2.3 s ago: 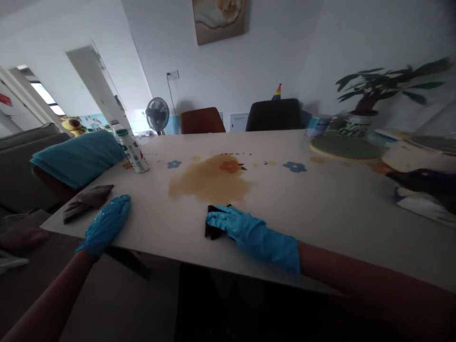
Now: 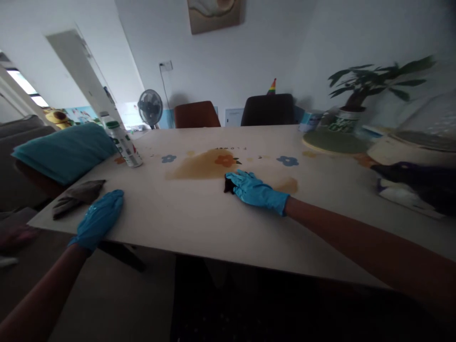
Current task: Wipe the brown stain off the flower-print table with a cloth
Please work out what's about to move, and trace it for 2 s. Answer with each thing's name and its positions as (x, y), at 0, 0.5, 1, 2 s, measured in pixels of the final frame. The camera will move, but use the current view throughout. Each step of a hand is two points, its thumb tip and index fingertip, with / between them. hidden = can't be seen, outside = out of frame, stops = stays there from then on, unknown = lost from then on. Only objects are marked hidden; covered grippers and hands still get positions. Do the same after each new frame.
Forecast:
dark cleaning cloth: (231, 185) (161, 189) (189, 168) (229, 171)
right hand: (233, 191)/(223, 176) (164, 191)/(152, 183) (185, 174)/(186, 165) (232, 175)/(224, 164)

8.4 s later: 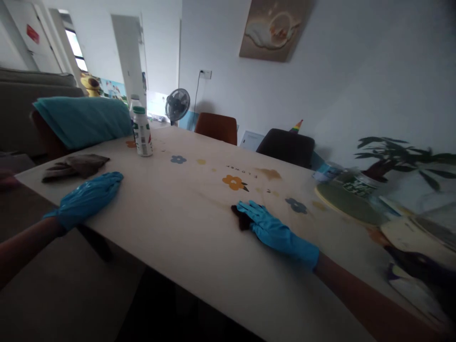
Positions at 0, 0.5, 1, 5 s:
dark cleaning cloth: (242, 217) (211, 206) (199, 167) (290, 247)
right hand: (250, 223)/(233, 206) (218, 212)/(202, 197) (199, 170)/(195, 161) (293, 251)/(288, 235)

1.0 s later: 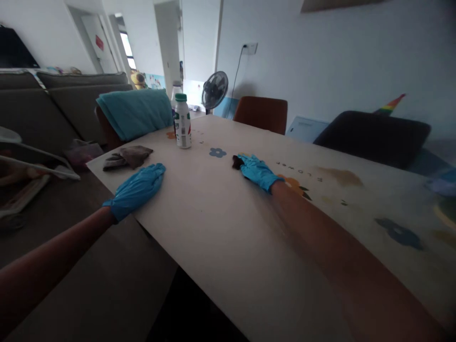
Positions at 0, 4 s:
dark cleaning cloth: (239, 162) (380, 295)
right hand: (239, 167)/(235, 156) (388, 304)/(374, 273)

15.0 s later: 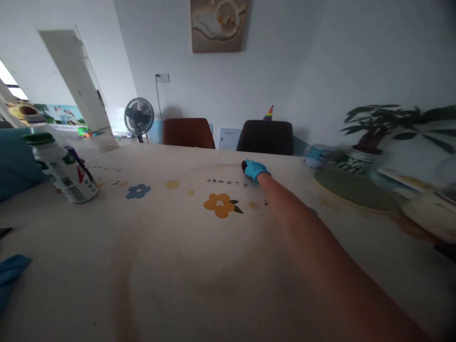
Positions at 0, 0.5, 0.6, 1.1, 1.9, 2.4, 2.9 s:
dark cleaning cloth: (245, 167) (195, 168) (184, 170) (148, 196) (105, 301) outside (275, 310)
right hand: (238, 166)/(242, 163) (191, 166)/(192, 164) (179, 169)/(181, 166) (140, 201)/(135, 193) (135, 303)/(60, 335) outside (295, 333)/(255, 315)

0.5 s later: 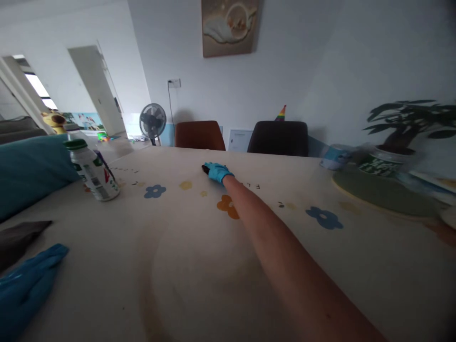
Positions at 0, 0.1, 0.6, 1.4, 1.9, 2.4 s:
dark cleaning cloth: (207, 170) (196, 172) (163, 197) (129, 291) outside (293, 315)
right hand: (203, 168)/(203, 166) (192, 171)/(193, 168) (156, 201)/(152, 193) (155, 296)/(93, 318) outside (315, 341)/(271, 319)

